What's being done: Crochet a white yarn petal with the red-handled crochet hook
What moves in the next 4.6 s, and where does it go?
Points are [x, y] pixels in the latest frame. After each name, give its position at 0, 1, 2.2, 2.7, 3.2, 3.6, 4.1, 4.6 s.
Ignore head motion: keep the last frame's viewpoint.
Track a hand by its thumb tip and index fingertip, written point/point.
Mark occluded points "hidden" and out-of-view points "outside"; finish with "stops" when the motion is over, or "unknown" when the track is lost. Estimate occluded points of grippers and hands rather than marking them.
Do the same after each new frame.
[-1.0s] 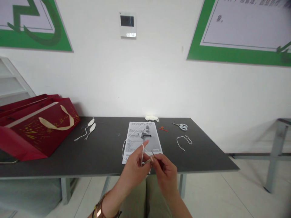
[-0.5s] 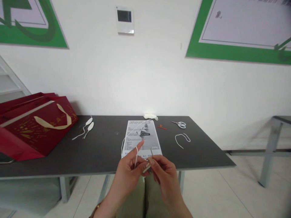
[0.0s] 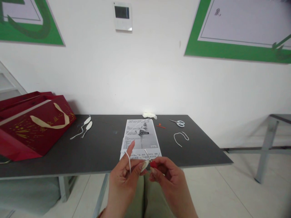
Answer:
red-handled crochet hook: [154, 164] [149, 179] [158, 176] [163, 174] [162, 174] [166, 172] stops
white crocheted petal with working yarn: [145, 166] [144, 164] [145, 176] [146, 177] [148, 173] [149, 172] [150, 176] [153, 172]
left hand: [145, 161]/[133, 143] [143, 158]/[134, 142] [149, 167]/[137, 144] [150, 168]/[137, 144] [146, 165]/[136, 144] [151, 161]/[139, 142] [154, 170]/[146, 145] [156, 167]/[145, 145]
right hand: [151, 167]/[153, 165] [149, 179]/[145, 181] [153, 173]/[151, 162] [158, 166]/[156, 170] [152, 172]/[154, 165] [153, 168]/[156, 164] [157, 171]/[160, 167] [163, 167]/[160, 164]

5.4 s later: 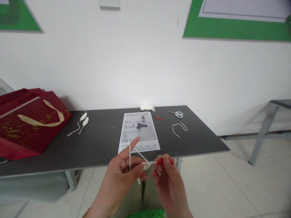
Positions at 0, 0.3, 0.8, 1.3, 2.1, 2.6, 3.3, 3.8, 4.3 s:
red-handled crochet hook: [165, 161] [172, 162] [178, 163] [167, 163] [158, 162] [158, 163] [158, 163] [159, 164] [163, 166]
white crocheted petal with working yarn: [145, 167] [145, 169] [144, 170] [146, 169] [148, 168] [148, 165] [147, 168] [145, 166] [146, 174]
right hand: [165, 158]/[163, 163] [170, 157]/[170, 163] [176, 158]/[176, 164] [167, 158]/[164, 162] [163, 158]/[159, 161] [161, 163]/[159, 161] [152, 155]/[154, 163] [157, 157]/[155, 162] [150, 161]/[150, 162]

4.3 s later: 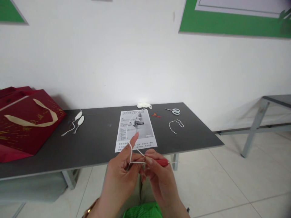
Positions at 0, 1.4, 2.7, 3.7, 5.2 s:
red-handled crochet hook: [159, 163] [166, 158] [172, 149] [162, 147] [154, 141]
white crocheted petal with working yarn: [142, 171] [145, 175] [151, 165] [146, 171] [141, 162]
left hand: [145, 156]/[136, 133] [140, 171]/[145, 150] [124, 155]/[124, 159] [115, 135]/[116, 132] [141, 150]/[134, 159]
right hand: [146, 158]/[146, 159] [156, 158]/[160, 158] [157, 149]/[161, 150] [147, 153]/[151, 152] [140, 148]/[145, 149]

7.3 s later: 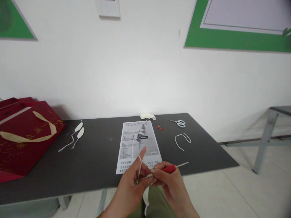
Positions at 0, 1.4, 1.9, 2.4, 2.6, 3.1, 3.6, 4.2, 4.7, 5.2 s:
red-handled crochet hook: [167, 170] [170, 181] [167, 180] [169, 180] [168, 180] [171, 190] [178, 193] [185, 197] [191, 201] [186, 197]
white crocheted petal with working yarn: [146, 193] [153, 204] [150, 209] [154, 214] outside [149, 216] outside outside outside [139, 217]
left hand: [154, 177]/[145, 147] [154, 183]/[146, 152] [154, 183]/[149, 152] [155, 184]/[148, 154] [156, 188]/[151, 157] [159, 190]/[157, 162] [163, 195]/[162, 163] [158, 195]/[158, 161] [158, 197]/[156, 163] [157, 191]/[154, 163]
right hand: [152, 170]/[155, 172] [162, 172]/[161, 184] [162, 176]/[162, 183] [164, 174]/[164, 182] [164, 176]/[164, 181] [157, 193]/[153, 174] [156, 187]/[157, 186] [161, 186]/[165, 188] [165, 188]/[170, 190] [166, 190]/[168, 184]

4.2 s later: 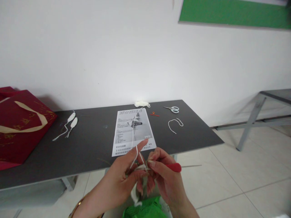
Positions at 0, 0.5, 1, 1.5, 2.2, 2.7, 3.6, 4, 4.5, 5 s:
red-handled crochet hook: [170, 168] [175, 170] [171, 167] [166, 164] [172, 163] [179, 167] [163, 161] [167, 163] [167, 165] [169, 157]
white crocheted petal with working yarn: [136, 190] [133, 188] [129, 185] [137, 187] [140, 177] [139, 174] [134, 182] [135, 179] [133, 179] [132, 179]
left hand: [147, 168]/[148, 141] [146, 168]/[146, 143] [145, 164]/[145, 143] [149, 165]/[134, 139] [144, 166]/[133, 141] [144, 167]/[132, 141] [145, 163]/[136, 139] [144, 163]/[135, 139] [145, 165]/[134, 140] [144, 160]/[134, 138]
right hand: [150, 160]/[154, 162] [153, 161]/[158, 163] [154, 163]/[156, 159] [160, 160]/[157, 160] [167, 162]/[168, 165] [171, 164]/[173, 168] [160, 160]/[160, 157] [161, 162]/[162, 160] [162, 164]/[162, 162] [164, 156]/[163, 155]

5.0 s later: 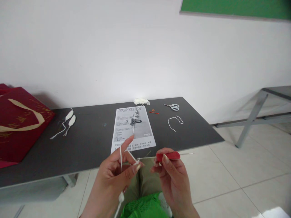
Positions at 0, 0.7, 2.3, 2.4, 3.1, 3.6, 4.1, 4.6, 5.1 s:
red-handled crochet hook: [168, 156] [176, 165] hidden [166, 172] [151, 162] [164, 159] [176, 158] [183, 171] [184, 172]
white crocheted petal with working yarn: [130, 179] [130, 176] [124, 176] [125, 176] [128, 181] [132, 183] [136, 180] stops
left hand: [142, 159]/[132, 137] [139, 159]/[131, 138] [139, 160]/[136, 146] [140, 161]/[135, 144] [142, 162]/[132, 133] [145, 168]/[135, 135] [147, 170]/[138, 139] stops
right hand: [163, 155]/[162, 153] [169, 165]/[174, 159] unknown

